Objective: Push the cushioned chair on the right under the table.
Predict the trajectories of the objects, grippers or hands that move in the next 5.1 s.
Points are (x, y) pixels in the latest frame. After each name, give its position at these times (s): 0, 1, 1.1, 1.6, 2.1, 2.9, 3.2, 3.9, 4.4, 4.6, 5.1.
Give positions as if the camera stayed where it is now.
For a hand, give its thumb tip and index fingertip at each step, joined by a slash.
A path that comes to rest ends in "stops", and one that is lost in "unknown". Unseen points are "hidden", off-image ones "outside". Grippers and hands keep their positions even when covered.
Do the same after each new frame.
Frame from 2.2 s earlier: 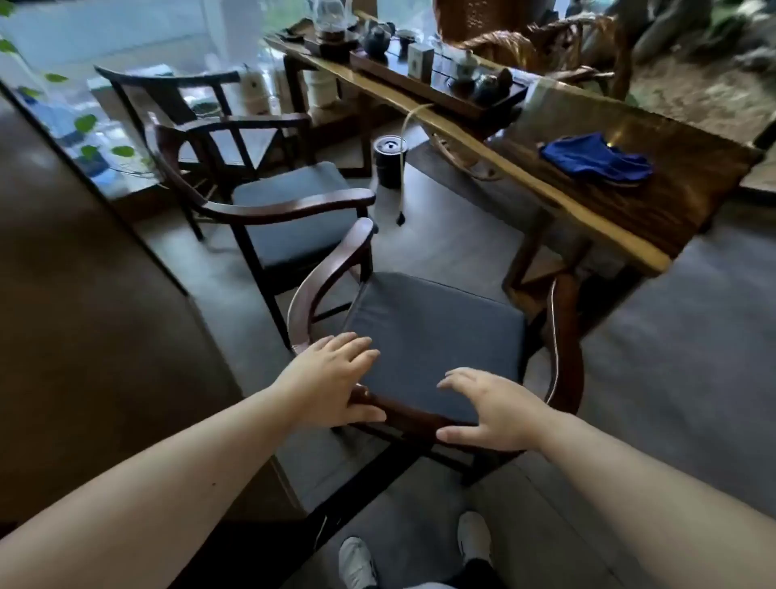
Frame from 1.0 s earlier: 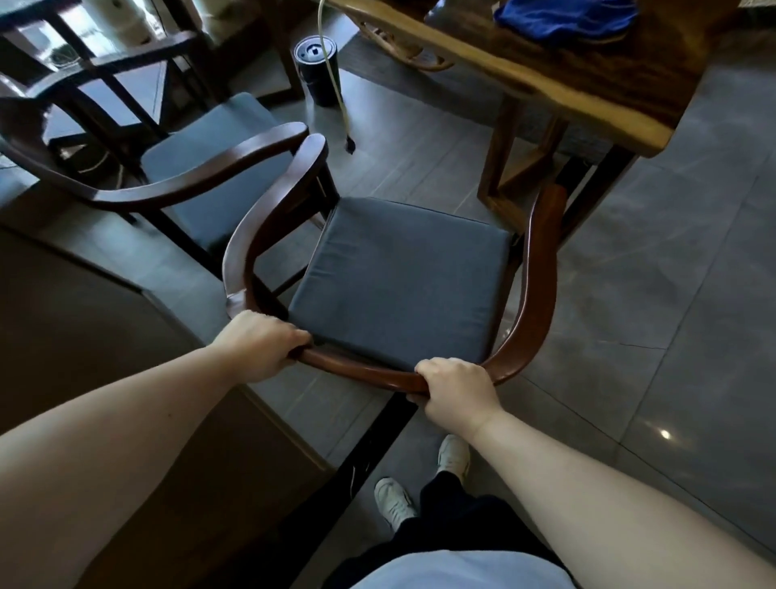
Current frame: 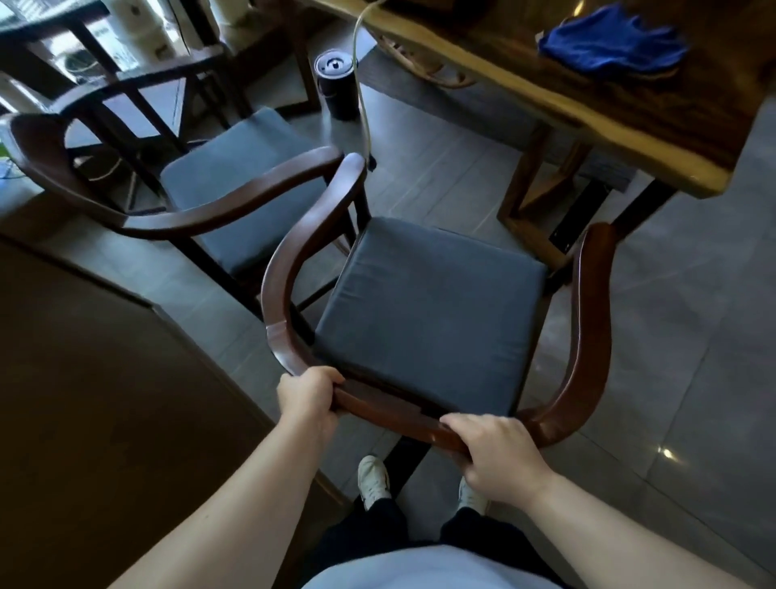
cushioned wooden armchair: (433, 316) (423, 274) (426, 276) (442, 276) (488, 262) (481, 244) (475, 242) (481, 227) (491, 226) (491, 228) (488, 233)
left hand: (340, 382)/(321, 366) (390, 355)/(382, 304) (402, 402)/(394, 351) (390, 367)/(388, 365) (452, 334)/(449, 330) (389, 303)/(410, 296) (372, 291)/(385, 284) (389, 262)/(396, 245) (406, 269)/(411, 254) (405, 268)/(414, 253) (452, 287)/(465, 281)
right hand: (459, 460)/(443, 427) (441, 369)/(458, 387) (460, 374)/(490, 388) (494, 361)/(529, 359) (549, 341)/(586, 346) (465, 343)/(461, 319) (454, 336)/(467, 329) (452, 291)/(472, 293) (470, 296)/(487, 296) (475, 300)/(487, 294) (566, 348)/(572, 332)

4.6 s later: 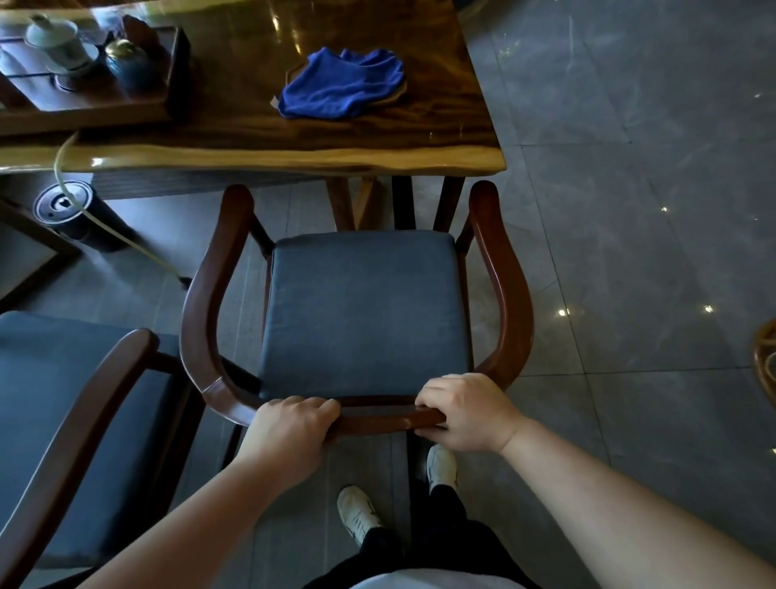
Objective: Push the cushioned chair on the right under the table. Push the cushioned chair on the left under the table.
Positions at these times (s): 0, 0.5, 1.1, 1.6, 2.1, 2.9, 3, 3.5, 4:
cushioned wooden armchair: (366, 312) (363, 315) (368, 305) (375, 303) (373, 304) (367, 287) (362, 281) stops
left hand: (325, 445)/(325, 427) (387, 432)/(394, 415) (418, 423)/(420, 406) (371, 427)/(374, 387) (322, 400)/(319, 395) (275, 379)/(281, 353) (270, 389)/(278, 340) (195, 498)/(151, 446) outside
right hand: (417, 428)/(421, 408) (511, 393)/(503, 372) (533, 347)/(523, 339) (470, 399)/(446, 377) (414, 400)/(419, 393) (355, 385)/(361, 354) (354, 392)/(350, 343) (230, 435)/(183, 392) (80, 519)/(27, 491)

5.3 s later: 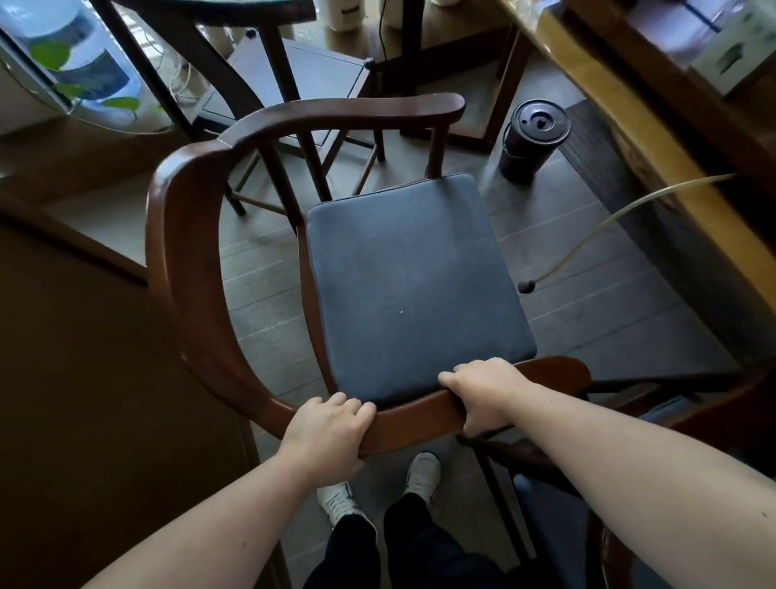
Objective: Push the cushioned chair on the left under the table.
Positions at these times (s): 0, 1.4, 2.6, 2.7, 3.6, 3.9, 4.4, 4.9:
cushioned wooden armchair: (415, 287) (455, 277) (455, 277) (455, 277) (461, 265) (466, 266) (486, 272) (504, 269)
left hand: (352, 473)/(356, 431) (261, 316)/(306, 276) (229, 175)/(293, 172) (218, 184)/(287, 180) (275, 156)/(290, 162) (281, 164)/(295, 172) (317, 214)/(330, 214) (351, 208)/(365, 206)
right hand: (466, 427)/(455, 391) (285, 365)/(330, 323) (226, 207)/(312, 216) (213, 217)/(315, 225) (276, 276)/(313, 257) (294, 316)/(316, 299) (350, 329)/(377, 315) (373, 276)/(403, 300)

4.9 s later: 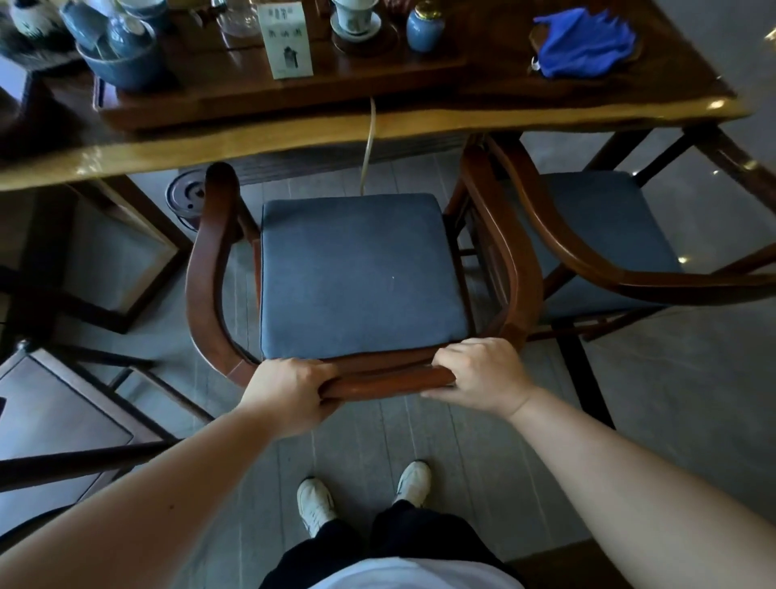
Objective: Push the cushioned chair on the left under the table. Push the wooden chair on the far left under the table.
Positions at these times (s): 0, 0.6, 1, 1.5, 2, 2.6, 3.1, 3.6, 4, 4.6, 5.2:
cushioned wooden armchair: (360, 274) (370, 254) (375, 261) (381, 262) (75, 329) stops
wooden chair with bare seat: (55, 455) (55, 455) (55, 455) (55, 455) (55, 455) (55, 455) (55, 455) (55, 455) outside outside (16, 408)
left hand: (338, 400)/(331, 385) (374, 364)/(370, 347) (366, 383)/(359, 364) (367, 389)/(354, 337) (184, 465)/(142, 405) outside outside outside outside outside outside
right hand: (421, 391)/(442, 368) (452, 342)/(471, 324) (451, 360)/(473, 343) (451, 373)/(441, 326) (260, 441)/(220, 366) outside outside outside outside outside outside

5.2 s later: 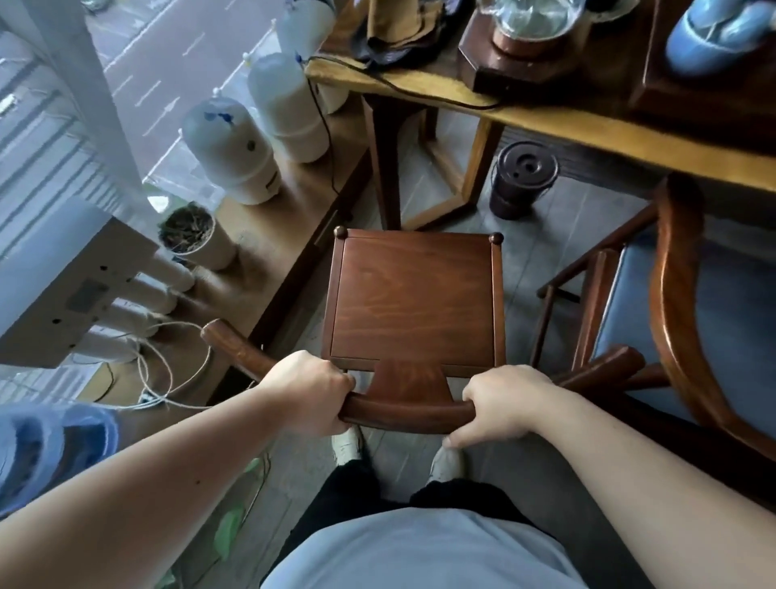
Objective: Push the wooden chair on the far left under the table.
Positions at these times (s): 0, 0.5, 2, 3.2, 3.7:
wooden chair with bare seat: (416, 301) (425, 296) (476, 271) stops
left hand: (348, 412)/(337, 393) (319, 371)/(317, 352) (398, 289)/(404, 288) (407, 289)/(414, 289) (415, 304)/(420, 286)
right hand: (440, 443)/(481, 417) (391, 423)/(435, 412) (520, 356)/(530, 349) (534, 357)/(535, 345) (525, 360)/(536, 335)

